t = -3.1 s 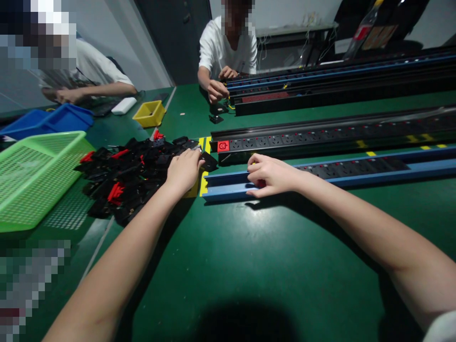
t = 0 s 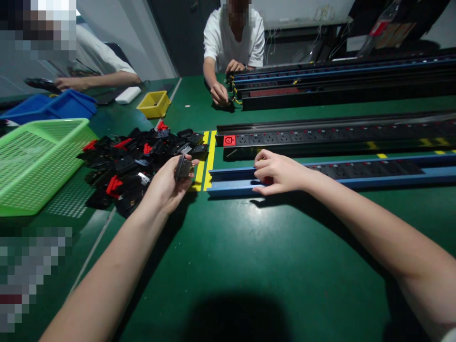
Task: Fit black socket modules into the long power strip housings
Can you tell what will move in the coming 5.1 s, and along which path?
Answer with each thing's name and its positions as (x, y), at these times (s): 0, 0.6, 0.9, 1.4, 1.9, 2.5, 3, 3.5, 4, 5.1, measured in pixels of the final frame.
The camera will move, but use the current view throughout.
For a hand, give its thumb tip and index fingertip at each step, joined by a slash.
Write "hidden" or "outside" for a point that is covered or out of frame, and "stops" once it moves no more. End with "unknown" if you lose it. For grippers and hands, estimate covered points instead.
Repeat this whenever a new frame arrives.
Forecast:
black socket module: (183, 169) (197, 180) (201, 180) (205, 179) (209, 178) (208, 178) (215, 178) (217, 178) (237, 178) (257, 176)
left hand: (185, 159)/(189, 158) (194, 167)/(199, 170) (198, 168)/(201, 171) (198, 169)/(200, 171) (201, 170)/(207, 169) (210, 174)/(206, 167) (218, 176)/(213, 166) (220, 176)/(211, 167) (229, 183)/(226, 185) (237, 194)/(242, 179)
right hand: (257, 192)/(270, 186) (257, 193)/(270, 186) (256, 192)/(270, 186) (257, 192)/(270, 186) (257, 192)/(270, 186) (257, 192)/(270, 186) (257, 192)/(270, 186) (256, 191)/(270, 186) (258, 192)/(260, 179) (259, 194)/(244, 161)

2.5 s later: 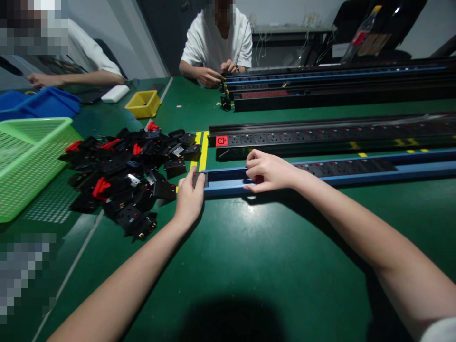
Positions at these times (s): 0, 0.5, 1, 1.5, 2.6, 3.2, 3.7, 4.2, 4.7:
black socket module: (201, 179) (207, 178) (209, 179) (229, 177) (248, 175) (250, 177) (249, 177) hidden hidden
left hand: (202, 174)/(199, 167) (210, 176)/(206, 166) (212, 176)/(203, 167) (222, 183)/(219, 185) (230, 193)/(234, 179) (227, 191)/(224, 176) (228, 191)/(224, 176) (227, 191)/(225, 177) (148, 136)/(156, 135)
right hand: (248, 190)/(261, 185) (248, 191)/(261, 185) (248, 190)/(261, 185) (250, 191)/(252, 178) (250, 192)/(236, 161) (250, 194)/(238, 179) (250, 193)/(240, 181) (249, 193)/(254, 184) (244, 190)/(240, 175)

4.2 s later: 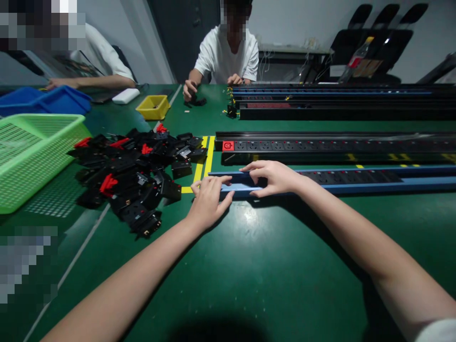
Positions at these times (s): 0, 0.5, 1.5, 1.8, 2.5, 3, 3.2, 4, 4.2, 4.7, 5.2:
pile of black and red socket modules: (133, 175) (133, 175) (153, 185) (150, 187) (157, 188) (158, 193) (156, 193) (156, 196) (153, 194) (163, 192) (135, 186)
left hand: (232, 193)/(231, 180) (162, 137)/(169, 137) (158, 129)/(164, 132) (141, 135)/(137, 134) unknown
right hand: (254, 196)/(259, 188) (250, 193)/(245, 179) (179, 131)/(185, 139) (174, 134)/(182, 141) (171, 138)/(172, 140) (169, 136)/(173, 144) (171, 134)/(176, 144) (168, 137)/(176, 135) (172, 132)/(179, 134) (187, 127)/(191, 133) (249, 194)/(246, 174)

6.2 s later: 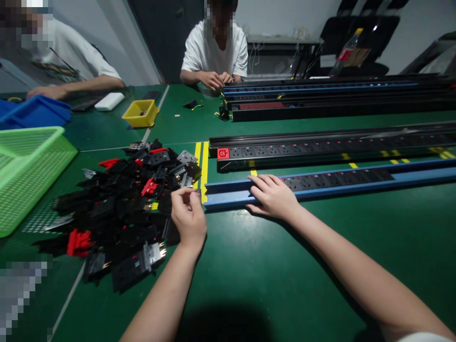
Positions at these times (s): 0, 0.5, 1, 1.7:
left hand: (195, 195)/(193, 192) (191, 205)/(188, 187) (195, 198)/(189, 186) (204, 197)/(194, 189)

